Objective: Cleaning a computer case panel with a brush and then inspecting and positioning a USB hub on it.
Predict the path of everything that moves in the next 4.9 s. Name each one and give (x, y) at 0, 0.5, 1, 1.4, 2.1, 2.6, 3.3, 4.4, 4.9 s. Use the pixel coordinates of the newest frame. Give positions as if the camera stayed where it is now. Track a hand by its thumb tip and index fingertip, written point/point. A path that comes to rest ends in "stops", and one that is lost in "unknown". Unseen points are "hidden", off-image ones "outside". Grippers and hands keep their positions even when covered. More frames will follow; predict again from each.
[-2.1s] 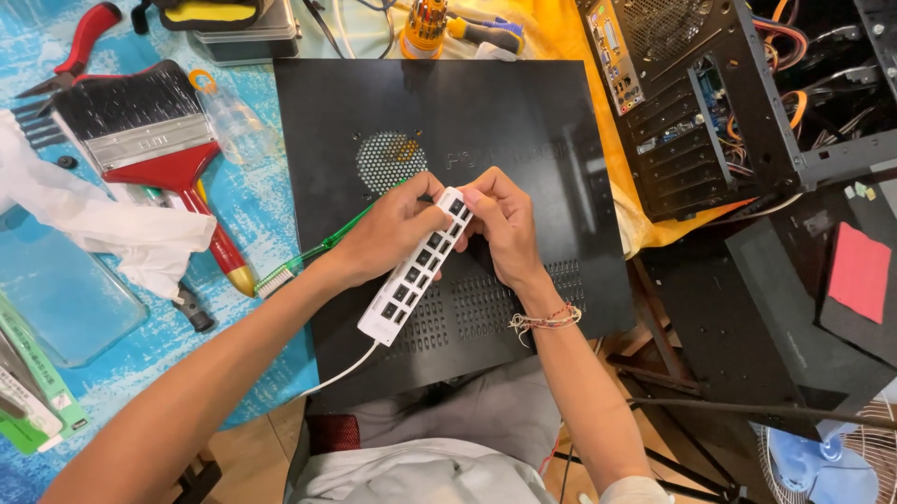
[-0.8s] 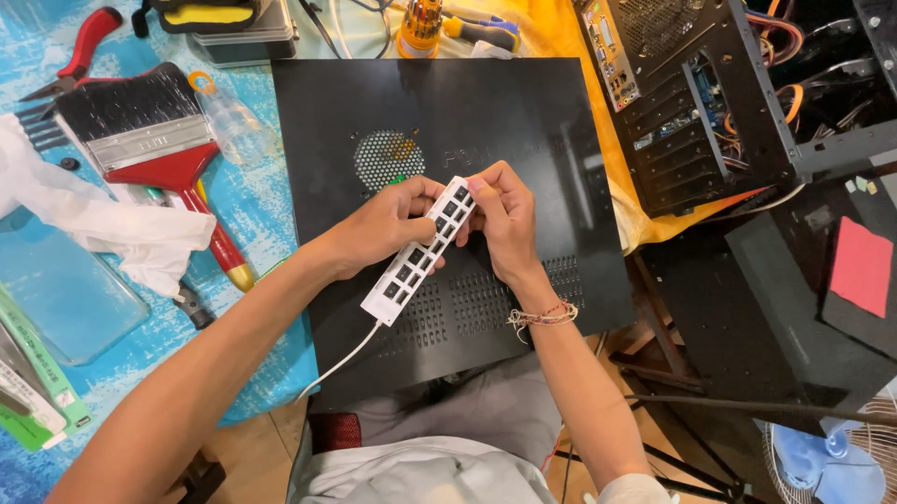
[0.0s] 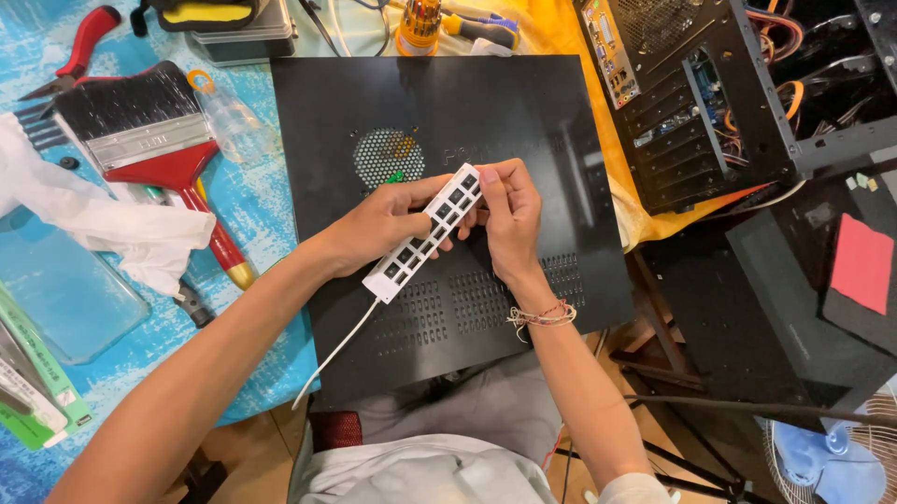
white USB hub: (425, 232) (432, 239) (428, 245) (425, 246) (433, 233) (482, 229) (501, 267) (509, 242) (506, 252)
left hand: (435, 233)/(471, 176) (436, 236)/(469, 179) (435, 244)/(470, 193) (438, 245)/(471, 200) (428, 242)/(459, 166) (474, 220)/(459, 125) (502, 277)/(498, 212) (499, 245)/(507, 241) (493, 247)/(500, 252)
right hand: (487, 169)/(473, 174) (450, 227)/(467, 165) (451, 244)/(458, 187) (438, 247)/(454, 199) (470, 202)/(490, 164) (502, 242)/(479, 197) (520, 280)/(496, 257) (527, 270)/(511, 221) (521, 275)/(509, 229)

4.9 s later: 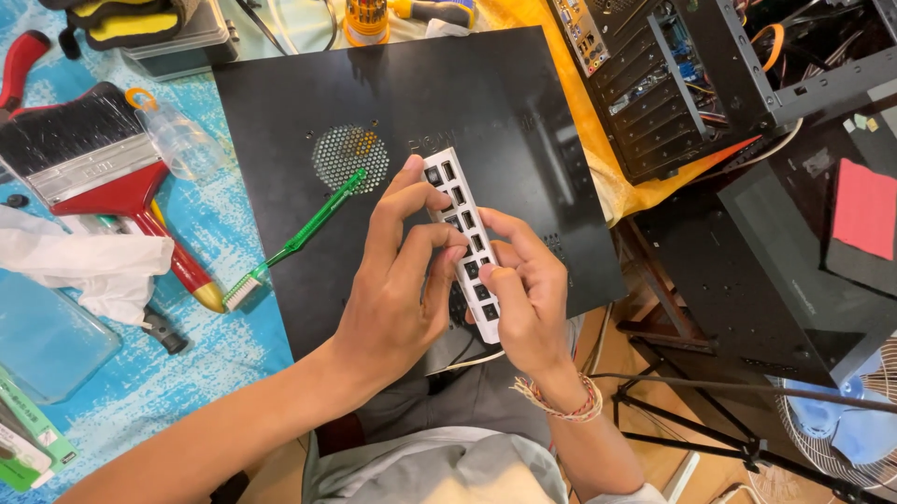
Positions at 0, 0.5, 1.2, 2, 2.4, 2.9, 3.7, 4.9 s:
white USB hub: (465, 245) (478, 257) (484, 276) (264, 320) (140, 397) (140, 388) (271, 276) (322, 230)
black computer case side panel: (416, 210) (416, 210) (416, 210) (416, 210) (416, 210) (416, 210) (417, 212) (452, 251)
left hand: (446, 244)/(455, 248) (460, 272)/(473, 240) (469, 290)/(470, 225) (237, 314)/(256, 277) (110, 396)/(137, 362) (107, 389)/(129, 361) (247, 260)/(268, 246) (323, 221)/(319, 203)
right hand: (488, 267)/(471, 219) (505, 280)/(472, 231) (500, 295)/(470, 248) (275, 319)/(265, 307) (185, 336)/(174, 336) (184, 346)/(199, 344) (342, 268)/(322, 197) (394, 118)/(394, 81)

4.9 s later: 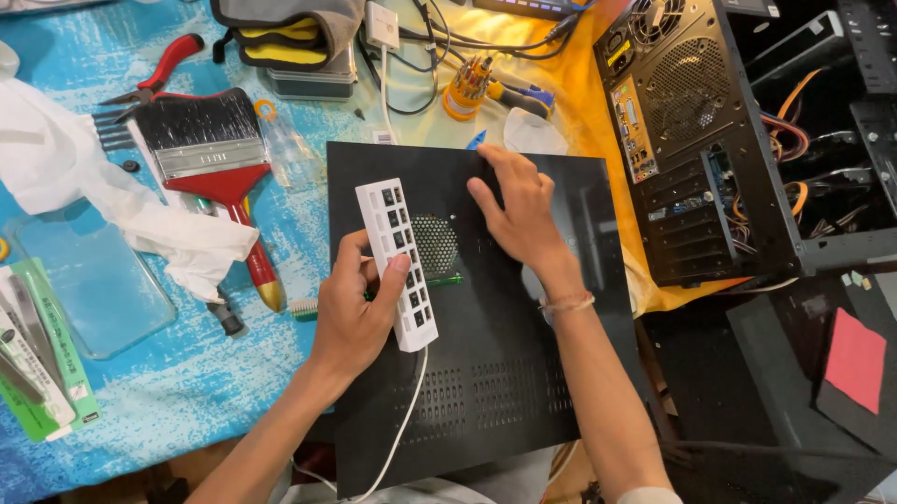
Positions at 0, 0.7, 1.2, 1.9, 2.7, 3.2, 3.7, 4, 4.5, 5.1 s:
white USB hub: (397, 265) (418, 271) (417, 288) (376, 280) (406, 233) (457, 218) (446, 197) (433, 193) (400, 174) (340, 166)
black computer case side panel: (484, 308) (472, 347) (478, 365) (456, 363) (455, 344) (454, 335) (449, 318) (446, 316) (450, 316) (459, 318)
small crumpled white tissue: (534, 134) (534, 134) (534, 134) (534, 134) (562, 151) (559, 145) (552, 127) (536, 110) stops
left hand: (404, 257)/(397, 240) (432, 273)/(411, 241) (427, 285)/(410, 265) (387, 271)/(365, 252) (414, 219)/(390, 207) (468, 210)/(447, 189) (453, 188)/(435, 171) (441, 186)/(418, 169) (408, 164)/(393, 147) (327, 151)/(323, 138)
right hand: (470, 181)/(476, 151) (458, 202)/(467, 189) (481, 232)/(476, 213) (448, 197)/(447, 188) (512, 201)/(529, 181) (512, 181)/(544, 197) (486, 150)/(513, 158) (469, 150)/(496, 146) (445, 155)/(446, 147) (353, 119)/(349, 136)

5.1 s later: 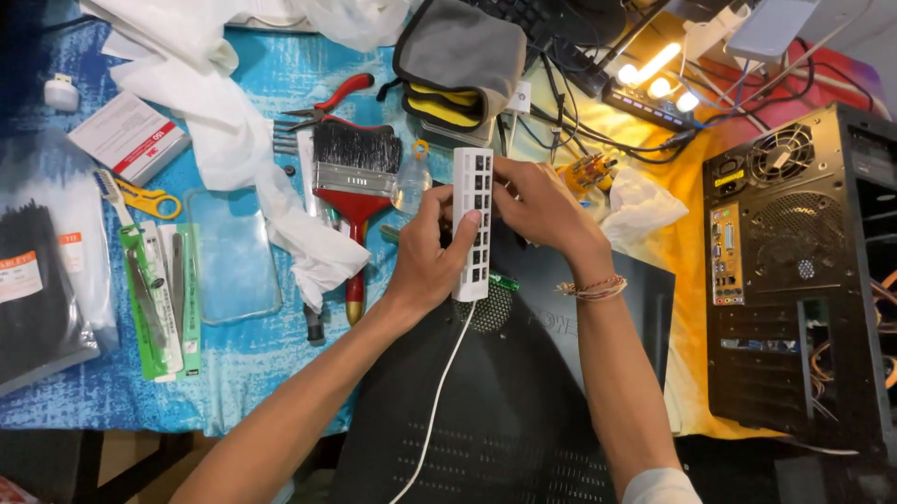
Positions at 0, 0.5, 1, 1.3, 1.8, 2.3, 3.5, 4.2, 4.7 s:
white USB hub: (472, 224) (485, 217) (496, 185) (523, 184) (545, 211) (538, 188) (536, 178) (509, 245) (501, 316)
black computer case side panel: (512, 378) (529, 339) stops
gray and yellow microfiber cloth: (460, 63) (460, 63) (460, 63) (460, 63) (460, 41) (393, 66) (392, 56) (353, 68) (353, 68)
gray plastic tool box: (451, 129) (451, 129) (451, 129) (451, 129) (451, 129) (461, 93) stops
left hand: (470, 211)/(464, 195) (487, 210)/(477, 188) (497, 168)/(481, 164) (524, 153)/(514, 162) (460, 36)/(479, 22) (506, 112)/(439, 48) (497, 123)/(435, 50) (384, 153)/(367, 151) (340, 305)/(366, 297)
right hand: (492, 185)/(482, 197) (515, 188)/(501, 192) (528, 184)/(510, 170) (537, 166)/(516, 173) (560, 189)/(542, 192) (551, 162)/(531, 170) (553, 148)/(531, 163) (512, 214)/(491, 236) (492, 283)/(482, 311)

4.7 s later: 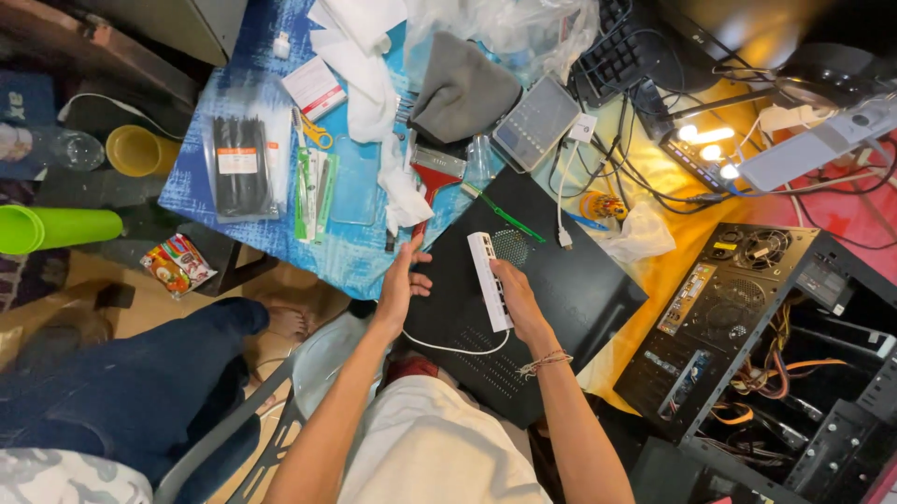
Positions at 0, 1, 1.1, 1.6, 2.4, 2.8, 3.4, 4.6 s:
white USB hub: (491, 281) (482, 290) (484, 292) (506, 305) (565, 341) (582, 353) (577, 366) (524, 372)
long white tissue: (402, 189) (376, 188) (396, 200) stops
left hand: (405, 244)/(420, 238) (372, 232)/(381, 220) (397, 237)/(404, 227) (476, 292)/(474, 283) (566, 353)/(561, 319) (583, 364)/(581, 328) (578, 376)/(573, 341) (528, 377)/(514, 350)
right hand: (493, 262)/(482, 273) (484, 273)/(473, 277) (487, 274)/(476, 277) (513, 291)/(504, 292) (589, 334)/(575, 325) (608, 348)/(592, 336) (606, 357)/(589, 349) (564, 357)/(544, 348)

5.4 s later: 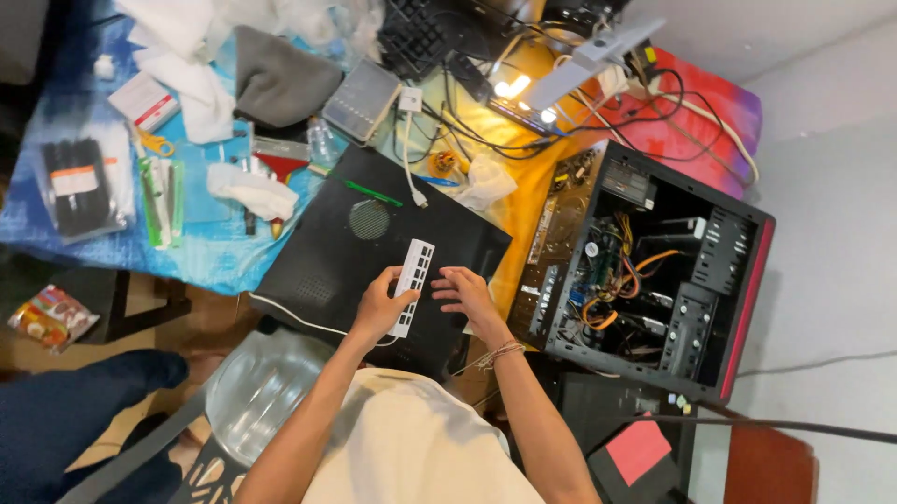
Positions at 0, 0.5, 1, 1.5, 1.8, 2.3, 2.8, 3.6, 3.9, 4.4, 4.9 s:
white USB hub: (411, 287) (426, 272) (433, 281) (426, 277) (393, 289) (371, 300) (397, 306) (306, 319) (287, 310) (298, 315) (366, 228)
black computer case side panel: (381, 263) (373, 268) (380, 267) (395, 271) (433, 297) (485, 333) (511, 350) (419, 341) (391, 328) (408, 316) (406, 329)
left hand: (420, 292)/(409, 271) (433, 277)/(418, 260) (443, 287)/(428, 268) (438, 282)/(416, 262) (407, 295)/(383, 274) (380, 299)/(369, 289) (406, 308)/(392, 300) (318, 317)/(294, 312) (297, 308)/(270, 304) (317, 309)/(285, 304) (376, 237)/(373, 230)
right hand: (448, 272)/(441, 271) (473, 287)/(482, 294) (486, 276)/(493, 290) (509, 263)/(498, 279) (547, 295)/(525, 319) (604, 334)/(578, 365) (628, 346)/(603, 374) (528, 318)/(512, 340) (501, 302)/(491, 315) (515, 271)/(506, 269) (496, 259)/(489, 259)

